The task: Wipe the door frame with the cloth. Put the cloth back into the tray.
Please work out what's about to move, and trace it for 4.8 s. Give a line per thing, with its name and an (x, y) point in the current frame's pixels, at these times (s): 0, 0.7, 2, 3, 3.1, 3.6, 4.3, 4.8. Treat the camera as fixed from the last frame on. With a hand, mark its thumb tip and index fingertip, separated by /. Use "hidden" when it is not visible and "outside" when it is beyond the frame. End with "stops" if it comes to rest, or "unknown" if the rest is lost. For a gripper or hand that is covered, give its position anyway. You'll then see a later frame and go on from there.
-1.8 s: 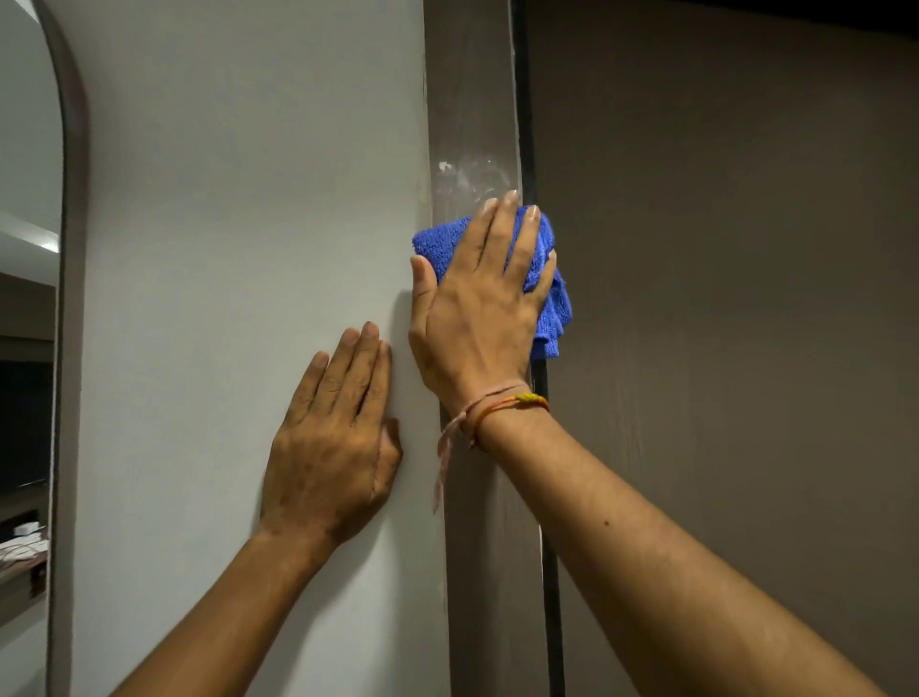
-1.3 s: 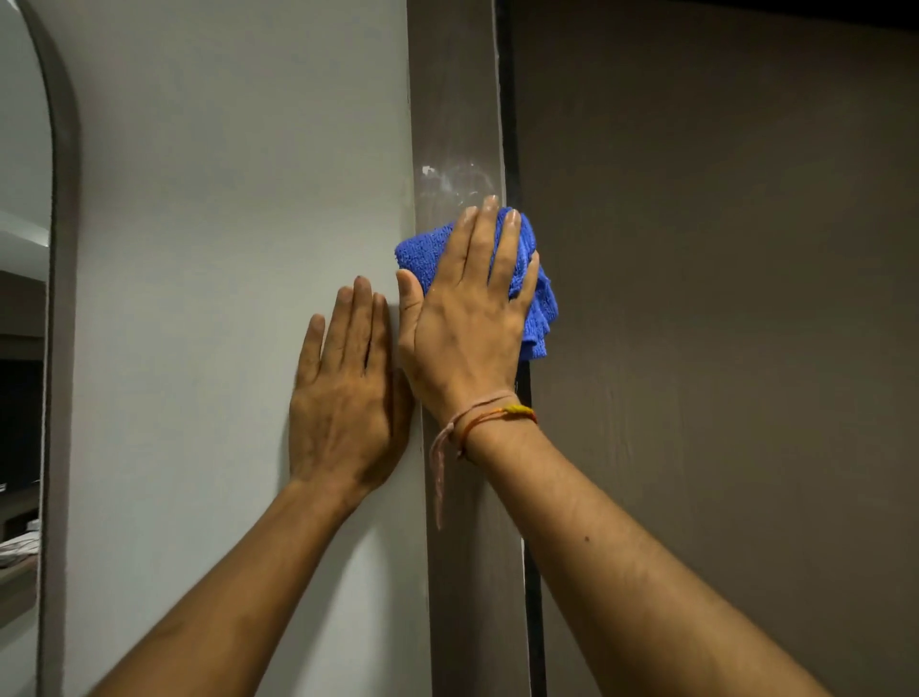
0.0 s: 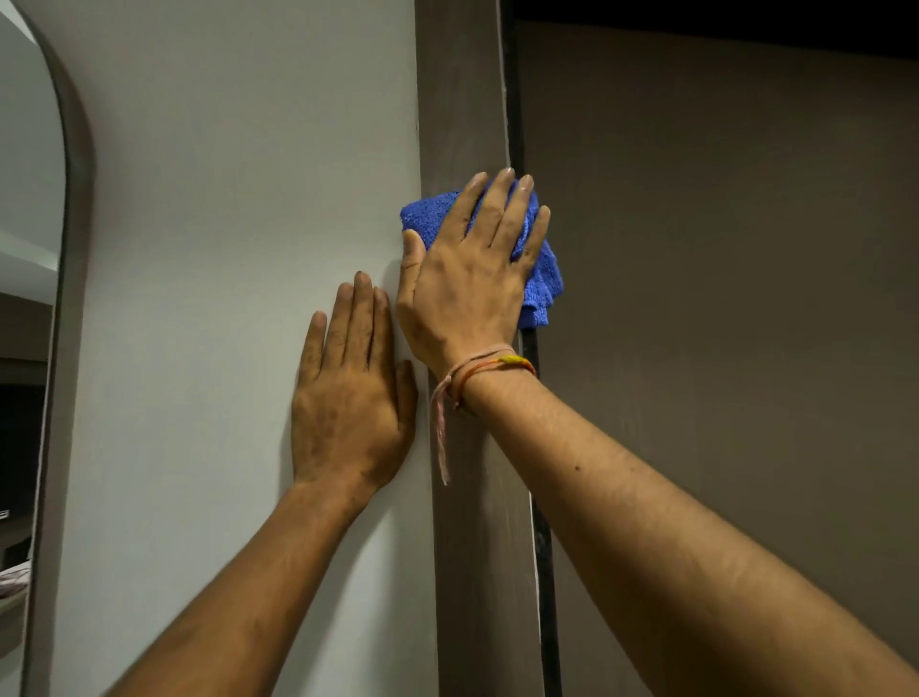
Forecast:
blue folded cloth: (484, 249) (482, 240) (476, 215) (481, 259) (480, 247) (482, 273) outside hidden
left hand: (410, 356)/(376, 285) (405, 356)/(375, 287) (400, 361)/(375, 295) (398, 361)/(372, 296) (400, 362)/(374, 294) (402, 364)/(377, 296) outside unknown
right hand: (412, 229)/(486, 176) (411, 225)/(473, 176) (401, 230)/(446, 168) (411, 269)/(461, 205) (409, 255)/(460, 191) (402, 285)/(465, 214) outside unknown

